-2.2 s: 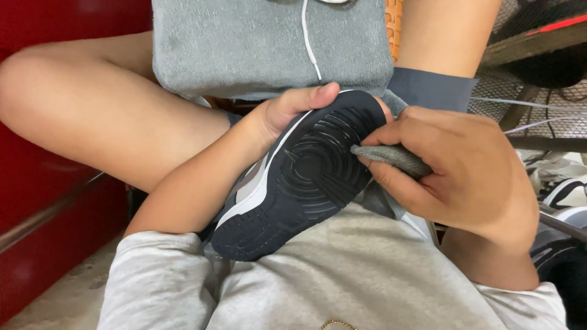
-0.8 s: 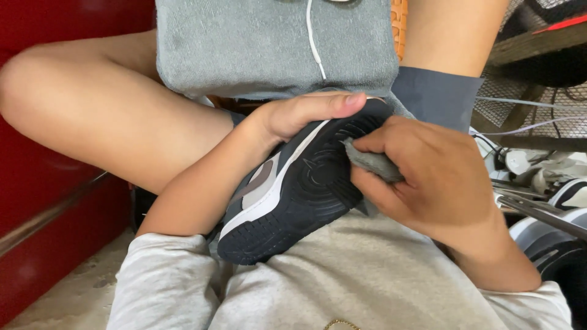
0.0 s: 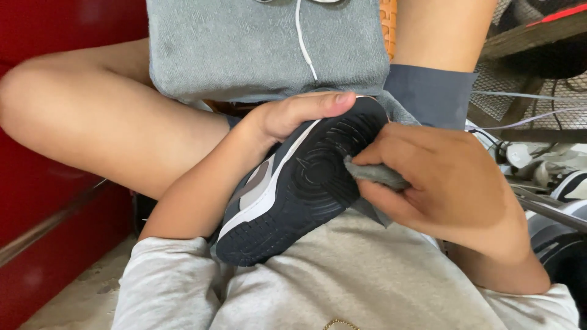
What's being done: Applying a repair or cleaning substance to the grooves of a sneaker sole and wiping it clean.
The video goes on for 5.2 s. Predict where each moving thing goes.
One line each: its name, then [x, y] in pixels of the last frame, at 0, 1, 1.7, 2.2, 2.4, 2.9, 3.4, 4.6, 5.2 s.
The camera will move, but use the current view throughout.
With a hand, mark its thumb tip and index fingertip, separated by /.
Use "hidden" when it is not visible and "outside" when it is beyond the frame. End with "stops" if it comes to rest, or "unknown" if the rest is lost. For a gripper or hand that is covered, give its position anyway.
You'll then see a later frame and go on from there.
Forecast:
left hand: [352, 99]/[383, 129] [352, 95]/[373, 132] [362, 99]/[375, 131] [363, 105]/[365, 139] [353, 101]/[384, 132] [345, 95]/[384, 130] [348, 95]/[380, 125] [354, 99]/[388, 121] [353, 97]/[388, 122]
right hand: [364, 174]/[362, 160] [355, 166]/[358, 149] [354, 165]/[360, 148] [353, 169]/[367, 161] [396, 145]/[395, 127] [378, 177]/[371, 156] [373, 149]/[372, 140] [392, 153]/[368, 135] [377, 149]/[367, 134]

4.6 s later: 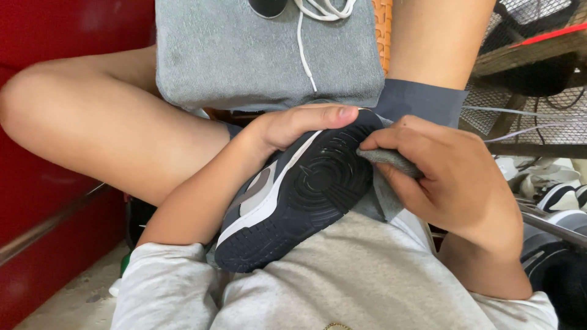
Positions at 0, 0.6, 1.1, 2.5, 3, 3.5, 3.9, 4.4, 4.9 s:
left hand: [353, 111]/[384, 132] [353, 110]/[384, 134] [358, 110]/[369, 144] [356, 108]/[369, 142] [352, 108]/[364, 138] [350, 104]/[372, 139] [343, 99]/[380, 142] [344, 100]/[379, 138] [349, 102]/[368, 139]
right hand: [388, 163]/[367, 146] [375, 159]/[366, 144] [367, 155]/[363, 140] [362, 151]/[365, 155] [353, 149]/[355, 145] [358, 159]/[357, 145] [375, 180]/[371, 165] [365, 174]/[364, 156] [348, 157]/[359, 159]

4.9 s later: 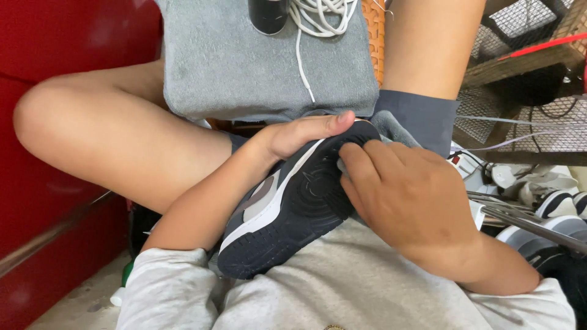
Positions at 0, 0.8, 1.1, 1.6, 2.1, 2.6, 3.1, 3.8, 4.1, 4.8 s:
left hand: [347, 114]/[366, 148] [344, 115]/[374, 153] [346, 116]/[360, 148] [339, 112]/[377, 146] [343, 114]/[363, 148] [340, 113]/[379, 147] [344, 114]/[371, 146] [345, 112]/[370, 144] [335, 104]/[376, 143] [356, 100]/[392, 136]
right hand: [347, 165]/[357, 167] [359, 181]/[368, 186] [351, 161]/[351, 163] [369, 166]/[368, 147] [354, 157]/[354, 136] [369, 166]/[370, 154] [351, 158]/[356, 146] [360, 158]/[363, 155] [373, 167]/[379, 178] [379, 155]/[383, 152]

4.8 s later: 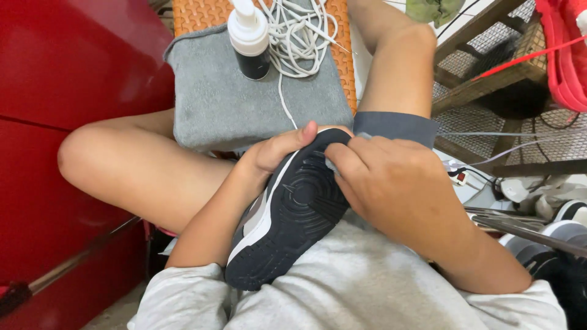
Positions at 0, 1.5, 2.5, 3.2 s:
left hand: [311, 121]/[353, 149] [289, 114]/[339, 141] [284, 123]/[339, 149] [292, 124]/[338, 140]
right hand: [341, 165]/[345, 162] [284, 186]/[267, 177] [313, 191]/[296, 180] [297, 168]/[282, 154]

